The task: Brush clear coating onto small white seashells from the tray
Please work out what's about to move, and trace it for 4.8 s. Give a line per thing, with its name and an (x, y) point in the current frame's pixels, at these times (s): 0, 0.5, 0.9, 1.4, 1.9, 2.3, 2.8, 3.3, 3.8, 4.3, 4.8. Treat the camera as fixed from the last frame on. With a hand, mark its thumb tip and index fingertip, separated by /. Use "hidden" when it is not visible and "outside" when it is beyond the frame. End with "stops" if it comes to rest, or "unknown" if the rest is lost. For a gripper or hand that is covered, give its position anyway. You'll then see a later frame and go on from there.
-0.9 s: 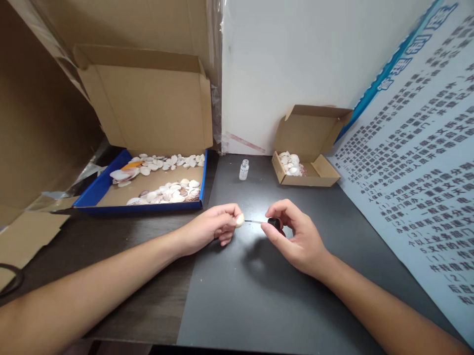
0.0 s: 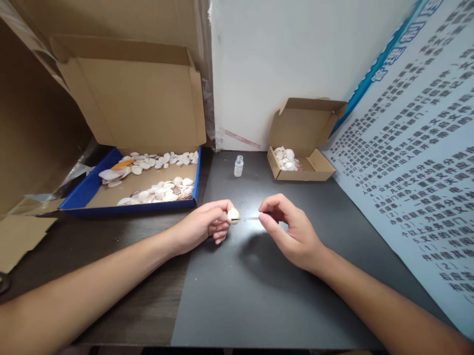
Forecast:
right hand: (259, 218)/(262, 218) (263, 215)/(263, 218) (262, 215)/(263, 220) (257, 218)/(260, 221) (258, 219)/(262, 219) (257, 221)/(261, 218) (257, 220)/(263, 219) (256, 217)/(262, 217) (256, 221)/(262, 221) (253, 225)/(260, 224) (252, 228)/(259, 227)

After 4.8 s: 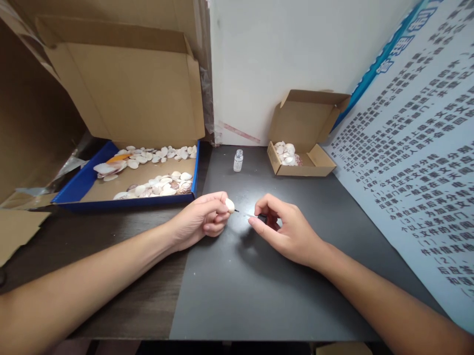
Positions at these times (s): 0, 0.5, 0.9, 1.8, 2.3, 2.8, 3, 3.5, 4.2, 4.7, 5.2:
left hand: (232, 210)/(221, 209) (233, 211)/(222, 210) (233, 213)/(224, 212) (236, 208)/(232, 212) (236, 209)/(231, 211) stops
right hand: (251, 223)/(258, 222) (251, 223)/(259, 222) (252, 221)/(259, 219) (253, 219)/(267, 217) stops

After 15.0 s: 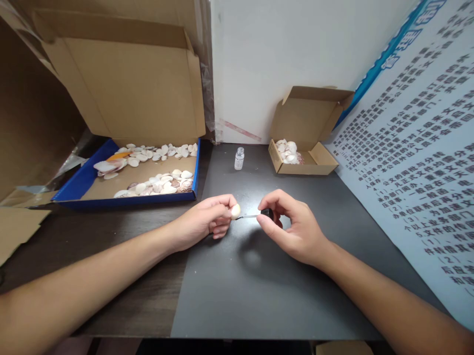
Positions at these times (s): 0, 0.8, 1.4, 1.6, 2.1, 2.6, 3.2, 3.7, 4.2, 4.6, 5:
right hand: (257, 219)/(261, 215) (264, 211)/(267, 208) (259, 215)/(265, 212) (263, 213)/(267, 210) (260, 216)/(265, 209) (259, 220)/(263, 214) (260, 216)/(262, 216) (260, 217)/(263, 210) stops

